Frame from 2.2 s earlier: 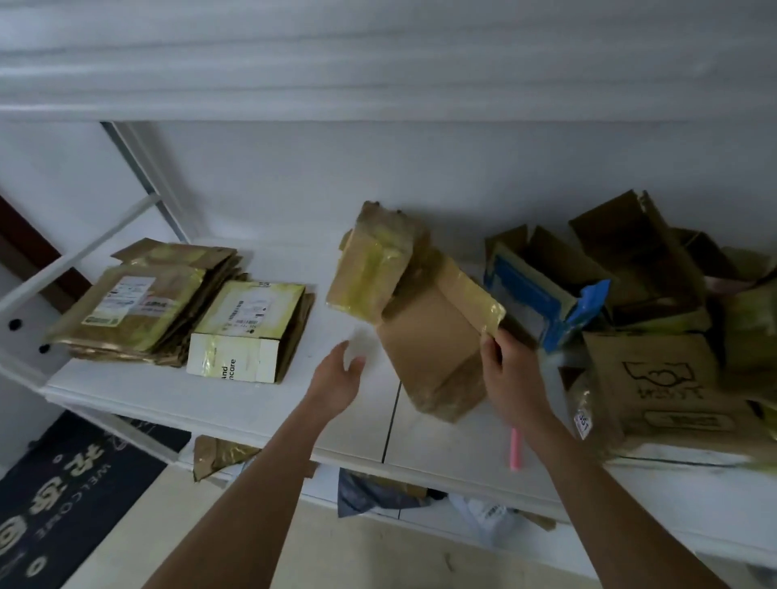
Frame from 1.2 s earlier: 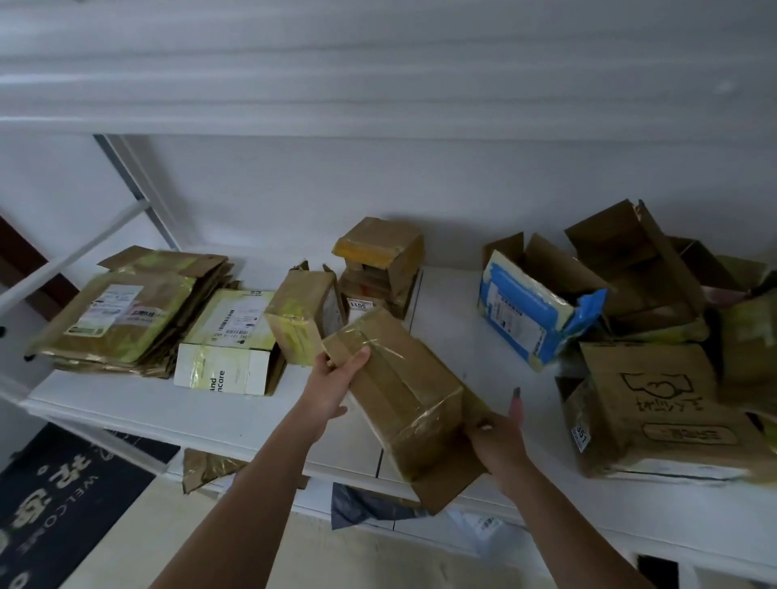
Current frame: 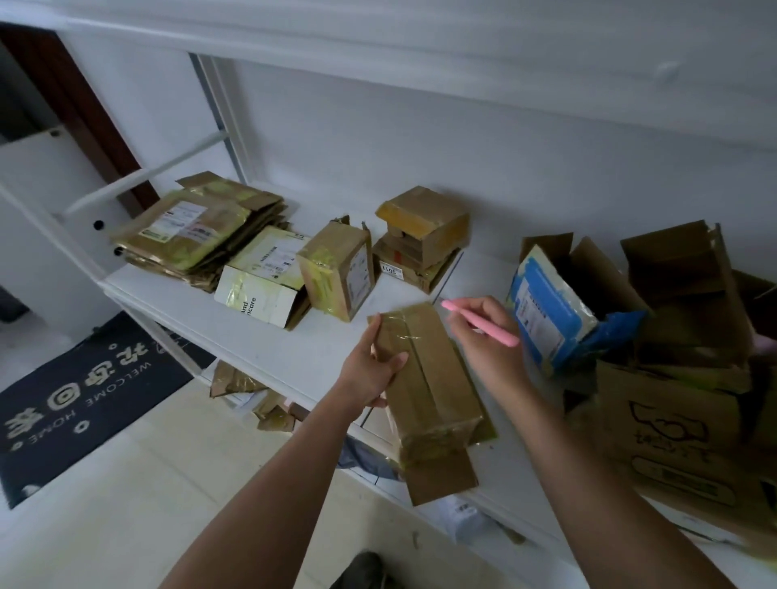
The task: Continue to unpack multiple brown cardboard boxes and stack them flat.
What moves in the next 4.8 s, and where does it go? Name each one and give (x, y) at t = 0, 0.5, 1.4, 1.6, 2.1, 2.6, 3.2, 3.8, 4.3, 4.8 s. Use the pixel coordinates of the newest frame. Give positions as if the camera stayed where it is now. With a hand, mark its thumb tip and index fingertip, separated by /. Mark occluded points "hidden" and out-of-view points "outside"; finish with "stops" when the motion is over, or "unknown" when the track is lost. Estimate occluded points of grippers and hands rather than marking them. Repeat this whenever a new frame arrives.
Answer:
medium brown cardboard box: (431, 389) (427, 393) (423, 392) (422, 391) (429, 391) (445, 371) stops
pink utility knife: (482, 323) (435, 322) (465, 378) (490, 430) (601, 495) (619, 433) (621, 426) (601, 412) (602, 459) (596, 417)
left hand: (404, 351)/(378, 312) (399, 353)/(376, 315) (400, 353)/(379, 315) (401, 354)/(378, 314) (406, 349)/(392, 308) (438, 370)/(382, 341) (470, 384)/(469, 334) (461, 397)/(472, 336) stops
right hand: (450, 314)/(451, 312) (423, 310)/(426, 319) (433, 367)/(443, 378) (447, 408)/(460, 426) (532, 438)/(530, 460) (555, 388)/(553, 395) (559, 382)/(557, 391) (549, 372)/(546, 382) (539, 418)/(535, 433) (544, 379)/(539, 388)

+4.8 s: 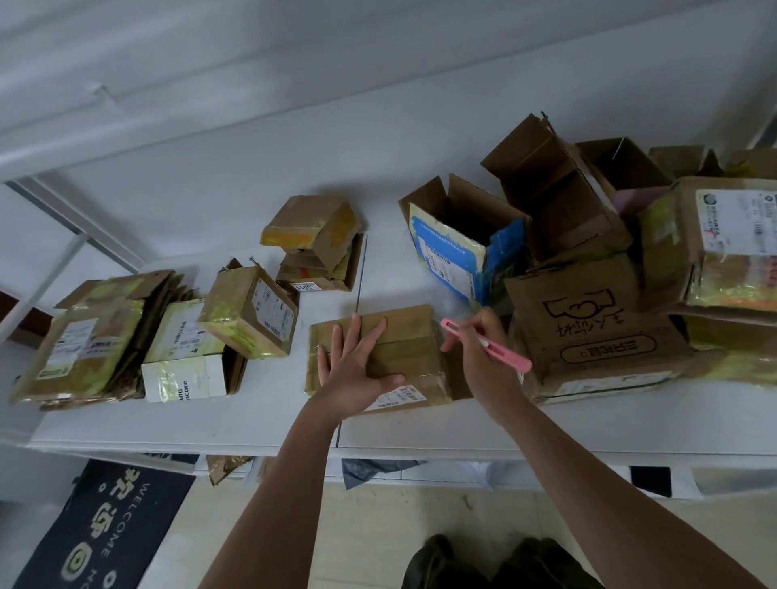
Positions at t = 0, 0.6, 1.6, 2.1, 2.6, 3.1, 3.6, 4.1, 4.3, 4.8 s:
medium brown cardboard box: (381, 358) (378, 358) (383, 359) (381, 371) (380, 379) (378, 383) stops
pink utility knife: (487, 345) (484, 345) (520, 371) (477, 389) (451, 334) (469, 384) (483, 372) (477, 366) (479, 380) (482, 413)
left hand: (401, 375)/(384, 316) (401, 374)/(384, 315) (393, 356)/(380, 311) (354, 323)/(324, 356) (354, 352)/(317, 361) (364, 356)/(304, 334) (391, 380)/(352, 320) stops
right hand: (458, 324)/(458, 334) (459, 324)/(458, 335) (484, 351)/(486, 361) (450, 359)/(453, 369) (427, 313)/(432, 322) (449, 349)/(448, 357) (456, 344)/(455, 354) (449, 341)/(449, 355) (450, 354)/(451, 368) (448, 387)/(449, 401)

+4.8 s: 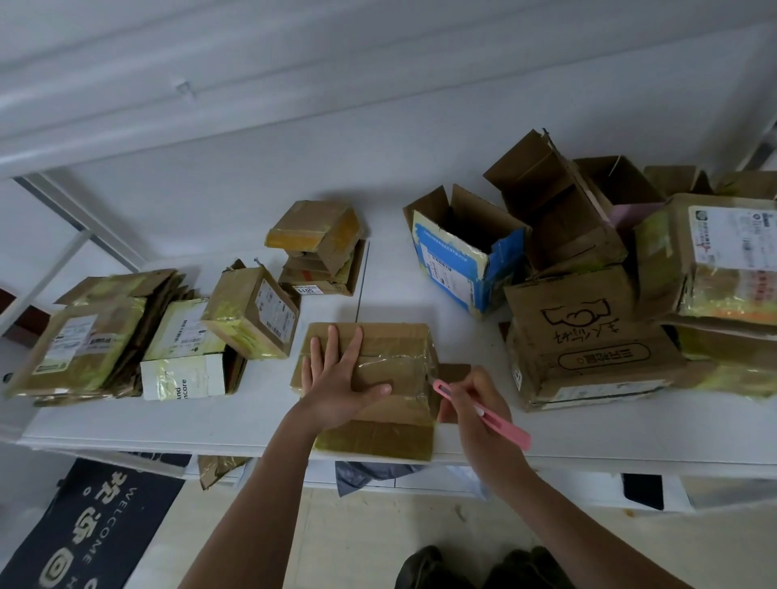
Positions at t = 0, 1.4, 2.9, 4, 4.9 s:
medium brown cardboard box: (374, 384) (328, 396) (330, 398) (279, 344) (338, 390)
pink utility knife: (482, 414) (422, 362) (422, 362) (422, 362) (432, 384)
left hand: (391, 385)/(357, 325) (313, 384)/(285, 377) (323, 365)/(265, 354) (272, 357)/(208, 343) (322, 379)/(317, 327)
right hand: (449, 389)/(450, 402) (326, 373)/(336, 340) (365, 379)/(362, 386) (338, 354)/(327, 327) (447, 363)/(439, 354)

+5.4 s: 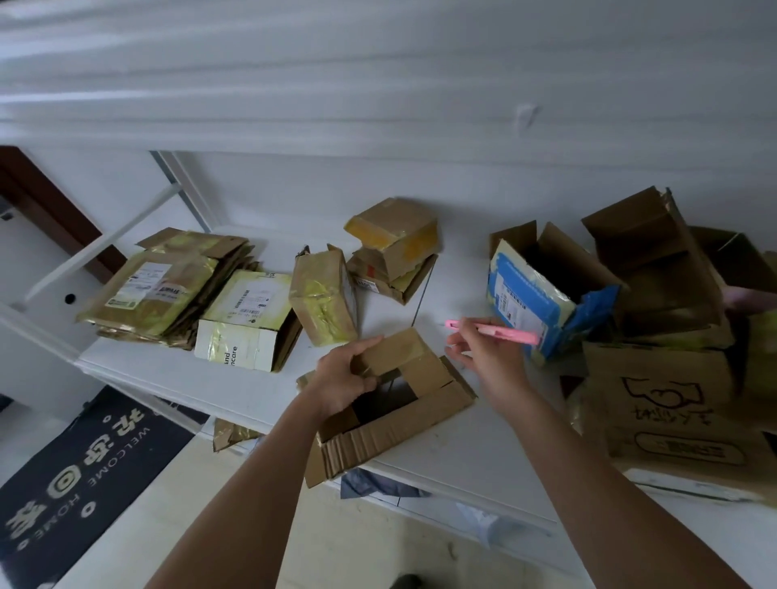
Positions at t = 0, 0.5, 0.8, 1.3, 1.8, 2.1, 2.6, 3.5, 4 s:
medium brown cardboard box: (386, 401) (388, 402) (387, 404) (387, 401) (387, 402) (388, 400) (387, 401) (386, 407) (390, 430)
pink utility knife: (494, 332) (475, 340) (475, 351) (488, 349) (466, 362) (479, 349) (470, 364) (476, 420) (476, 420)
left hand: (374, 387)/(381, 336) (377, 383)/(379, 335) (387, 376)/(379, 333) (387, 373)/(379, 333) (388, 375)/(380, 334) (388, 373)/(379, 332) (388, 375)/(380, 333) (384, 400)/(376, 339) (374, 349)/(364, 367)
right hand: (458, 320)/(456, 325) (448, 327)/(448, 334) (445, 338)/(450, 346) (456, 337)/(463, 342) (433, 347)/(446, 353) (441, 337)/(454, 340) (435, 353)/(447, 356) (478, 354)/(472, 342) (434, 425)/(449, 375)

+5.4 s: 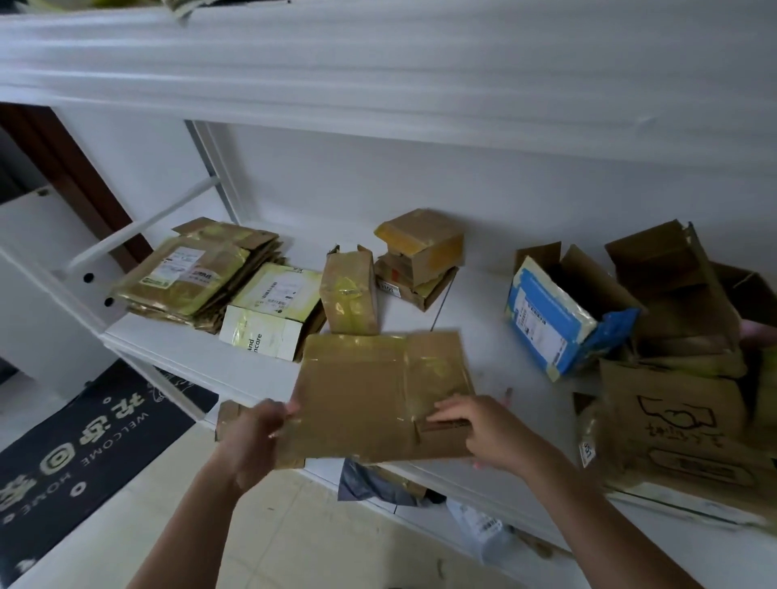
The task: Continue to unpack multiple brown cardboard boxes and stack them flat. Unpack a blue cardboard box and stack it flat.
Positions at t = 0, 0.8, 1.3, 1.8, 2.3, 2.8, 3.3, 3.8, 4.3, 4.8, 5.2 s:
medium brown cardboard box: (376, 396) (382, 404) (380, 433) (340, 399) (250, 365) (176, 257) (205, 274) (194, 269) stops
small yellow-taped brown box: (350, 290) (350, 290) (350, 290) (350, 290) (350, 290) (350, 290) (350, 290) (350, 290) (349, 313) (408, 376) (424, 422)
left hand: (293, 408)/(308, 415) (318, 370)/(320, 385) (314, 406)/(312, 412) (254, 421)/(264, 419) (174, 426)/(185, 415) (112, 291)/(91, 287) (159, 299)/(166, 282) (143, 282)/(155, 285) (266, 318)/(280, 301) (383, 344)/(389, 328) (412, 397)/(402, 391)
right hand: (476, 436)/(426, 417) (390, 444)/(392, 408) (392, 460)/(388, 417) (361, 454)/(412, 411) (267, 423)/(281, 387) (182, 287)/(200, 260) (194, 297)/(208, 276) (251, 260)/(262, 232) (327, 305)/(370, 282) (407, 353)/(441, 323) (434, 401)/(434, 370)

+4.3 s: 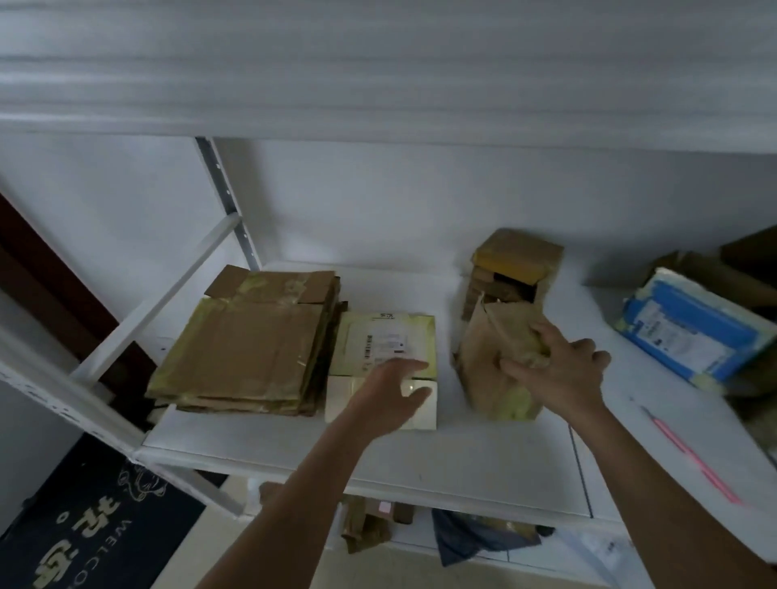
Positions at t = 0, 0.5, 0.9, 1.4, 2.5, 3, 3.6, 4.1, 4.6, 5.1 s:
small yellow-taped brown box: (504, 361) (647, 428) (658, 474) (647, 467) (644, 450) (644, 453) (645, 452) (656, 453) (648, 433) (627, 430)
pink utility knife: (692, 455) (685, 447) (680, 440) (673, 431) (705, 393) (697, 404) (737, 443) outside outside (751, 419)
left hand: (427, 388)/(427, 362) (639, 399)/(602, 375) (648, 449)/(606, 441) (635, 448)/(592, 437) (639, 437)/(588, 442) (637, 437)/(586, 442) (637, 436)/(598, 443) (632, 437)/(592, 380) (654, 433)/(613, 389) (654, 443)/(594, 393)
right hand: (498, 358)/(533, 321) (655, 403)/(664, 359) (667, 447)/(652, 411) (697, 450)/(690, 445) (679, 386)/(682, 396) (668, 389)/(683, 406) (694, 433)/(724, 451) outside (749, 403)/(743, 396) (714, 400)/(717, 408)

